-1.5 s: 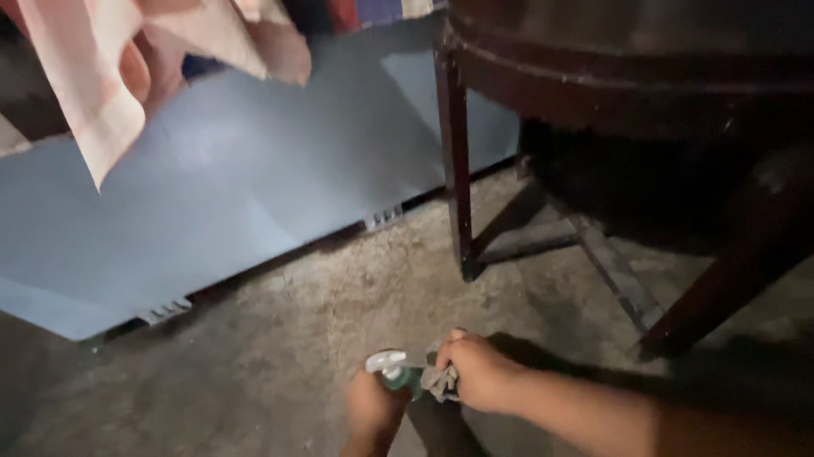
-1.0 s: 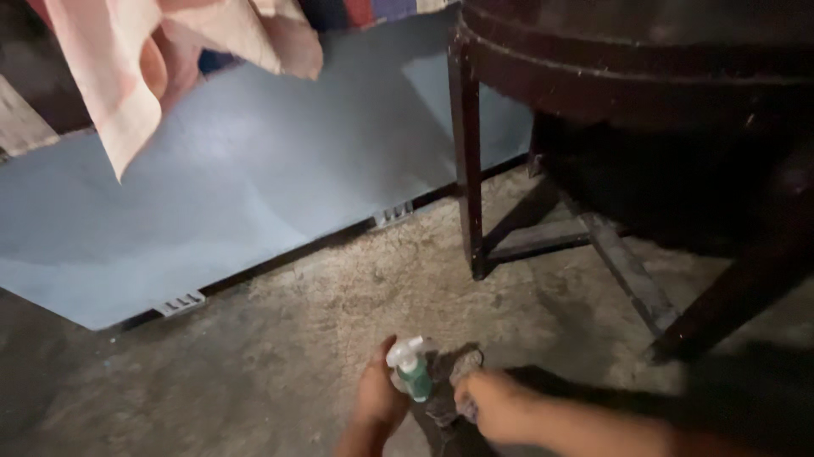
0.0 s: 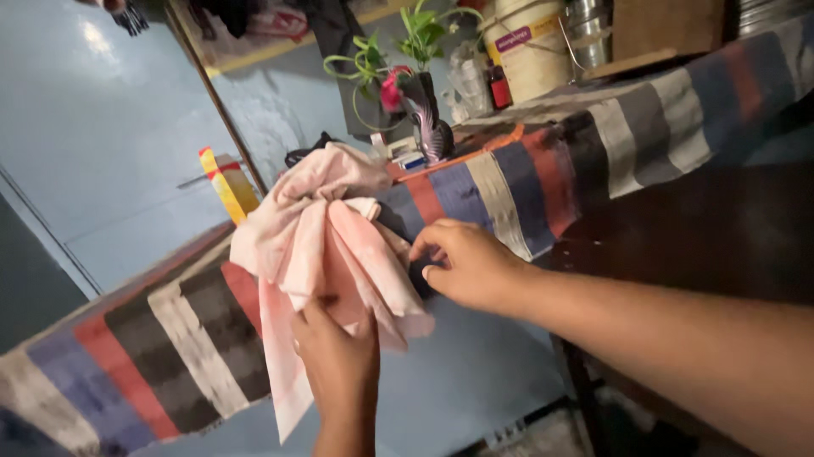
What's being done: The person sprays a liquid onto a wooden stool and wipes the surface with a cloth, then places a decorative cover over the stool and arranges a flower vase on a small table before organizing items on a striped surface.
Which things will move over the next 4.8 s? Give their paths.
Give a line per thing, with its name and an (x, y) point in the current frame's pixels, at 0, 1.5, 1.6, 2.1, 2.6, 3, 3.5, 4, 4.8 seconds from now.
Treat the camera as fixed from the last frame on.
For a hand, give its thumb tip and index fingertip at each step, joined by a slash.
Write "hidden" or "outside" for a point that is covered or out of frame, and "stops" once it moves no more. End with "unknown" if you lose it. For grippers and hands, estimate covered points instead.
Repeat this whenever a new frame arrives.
pink floral cloth cover: (328, 254) (472, 316) (464, 310) (502, 313) (522, 357) (559, 360) (687, 335) (681, 335) (629, 370)
left hand: (369, 317)/(325, 300) (513, 344)/(434, 305) (503, 343)/(430, 306) (448, 311)/(393, 293) (386, 304)/(355, 291) (391, 308)/(378, 294) (397, 313)/(379, 305) (565, 256)/(522, 180) (601, 172)/(583, 186)
right hand: (427, 276)/(418, 260) (464, 267)/(443, 223) (467, 242)/(449, 195) (542, 170)/(517, 137) (703, 371)/(624, 264) (753, 274)/(695, 252) outside (646, 163)/(625, 120) (619, 174)/(567, 205)

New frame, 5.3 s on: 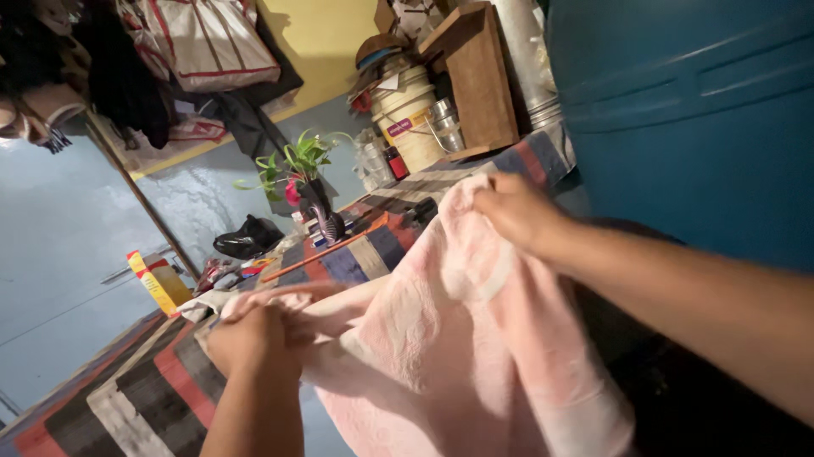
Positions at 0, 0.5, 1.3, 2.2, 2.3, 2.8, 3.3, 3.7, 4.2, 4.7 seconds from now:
pink floral cloth cover: (458, 349) (487, 360) (509, 340) (510, 313) (503, 304) (503, 272) (526, 280) stops
left hand: (265, 304)/(253, 304) (241, 335)/(209, 367) (238, 355)/(229, 344) (294, 336)/(308, 336) (298, 332)/(309, 332) (361, 265)/(363, 256) (414, 285)/(396, 277) (425, 285)/(400, 275) (429, 314)/(434, 295) (424, 301)/(415, 284)
right hand: (468, 196)/(455, 200) (572, 266)/(539, 233) (564, 196)/(577, 208) (608, 135)/(583, 172) (601, 123)/(583, 143) (533, 214)/(550, 157) (565, 214)/(572, 184) (545, 241)/(543, 225) (536, 211)/(558, 215) (537, 216)/(559, 217)

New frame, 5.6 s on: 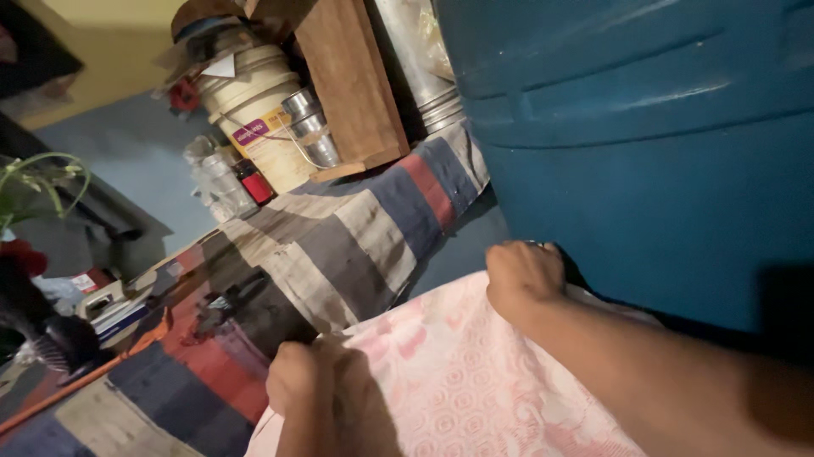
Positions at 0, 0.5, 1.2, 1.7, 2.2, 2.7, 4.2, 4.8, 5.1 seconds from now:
pink floral cloth cover: (458, 387) (464, 393) (481, 417) (480, 439) (490, 444) (474, 408) outside outside outside
left hand: (326, 338)/(303, 355) (355, 326)/(331, 344) (370, 333)/(360, 327) (368, 337)/(340, 344) (349, 336)/(324, 346) (324, 339)/(308, 364) outside outside outside
right hand: (507, 276)/(500, 275) (482, 281)/(513, 285) (491, 274)/(495, 265) (443, 321)/(449, 286) (445, 319)/(446, 289) (433, 333)/(428, 305) (545, 342)/(548, 290) (571, 344)/(573, 286) (539, 332)/(540, 283)

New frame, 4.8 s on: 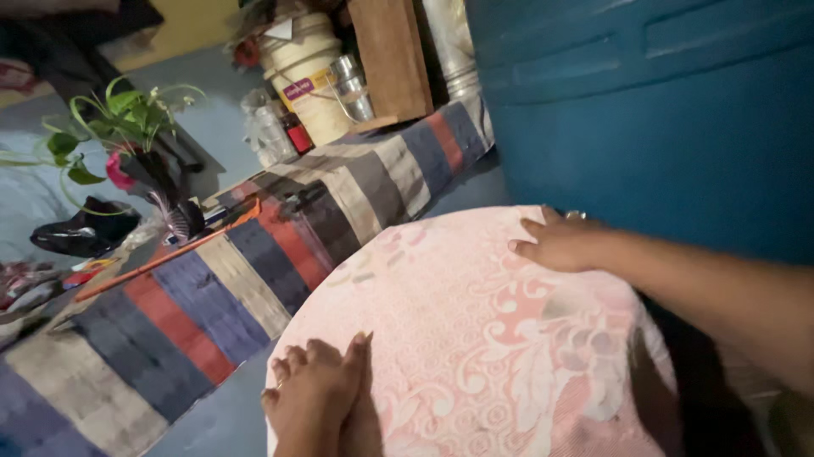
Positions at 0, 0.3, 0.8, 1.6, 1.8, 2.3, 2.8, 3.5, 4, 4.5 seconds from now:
pink floral cloth cover: (464, 343) (466, 344) (464, 364) (467, 361) (455, 367) (441, 419) (443, 407) (429, 415) (434, 400) (435, 359)
left hand: (361, 336)/(308, 342) (351, 337)/(303, 350) (341, 330)/(298, 343) (309, 356)/(282, 354) (368, 401)/(353, 385) (367, 389)/(344, 374) (348, 408)/(338, 408) (383, 454)/(362, 412) (376, 445)/(347, 409) (324, 433)/(287, 419)
right hand: (517, 244)/(526, 217) (499, 237)/(506, 216) (512, 235)/(553, 232) (477, 337)/(477, 294) (453, 376)/(449, 328) (469, 375)/(451, 337) (507, 337)/(495, 319) (498, 416)/(472, 361) (519, 390)/(491, 329) (606, 263)/(606, 270)

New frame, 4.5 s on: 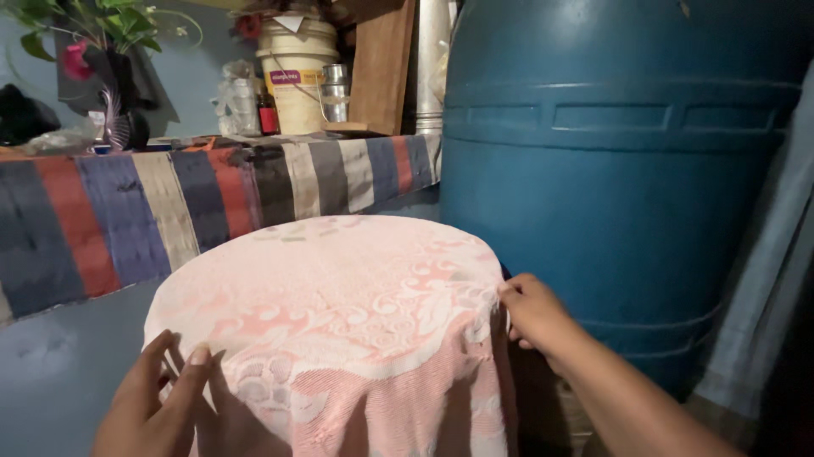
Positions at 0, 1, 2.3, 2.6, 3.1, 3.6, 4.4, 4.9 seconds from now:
left hand: (203, 357)/(165, 342) (242, 354)/(219, 328) (286, 287)/(262, 271) (292, 286)/(266, 270) (290, 292)/(263, 275) (285, 293)/(264, 292) stops
right hand: (501, 288)/(500, 298) (411, 322)/(410, 300) (323, 281)/(335, 279) (338, 270)/(349, 277) (337, 276)/(347, 284) (339, 278)/(349, 284) (338, 278)/(349, 286) (332, 286)/(340, 282)

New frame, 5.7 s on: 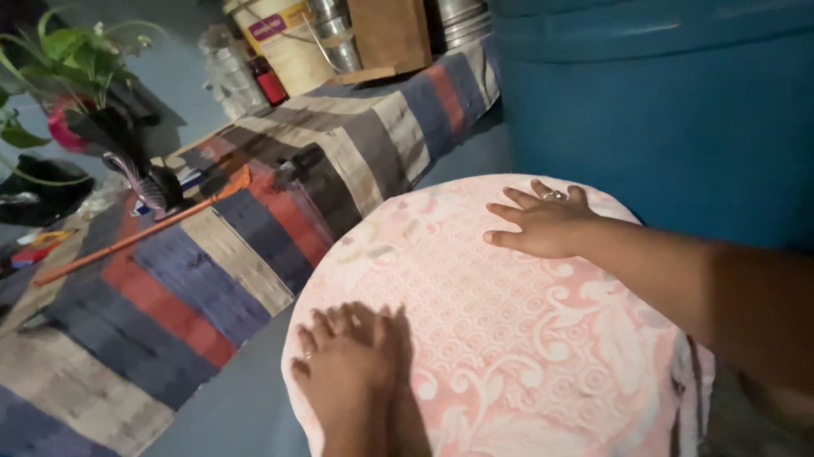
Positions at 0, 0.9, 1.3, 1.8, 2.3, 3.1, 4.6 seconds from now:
pink floral cloth cover: (490, 317) (492, 333) (508, 335) (501, 334) (499, 345) (493, 352) (489, 347)
left hand: (387, 317)/(344, 305) (373, 308)/(321, 303) (390, 320)/(328, 317) (373, 307)/(323, 297) (378, 336)/(316, 332) (377, 333)/(322, 323) (382, 336)/(328, 324)
right hand: (492, 243)/(492, 206) (518, 241)/(527, 208) (488, 248)/(480, 218) (480, 231)/(490, 199) (541, 239)/(552, 206) (462, 305)/(452, 266) (499, 267)/(508, 236)

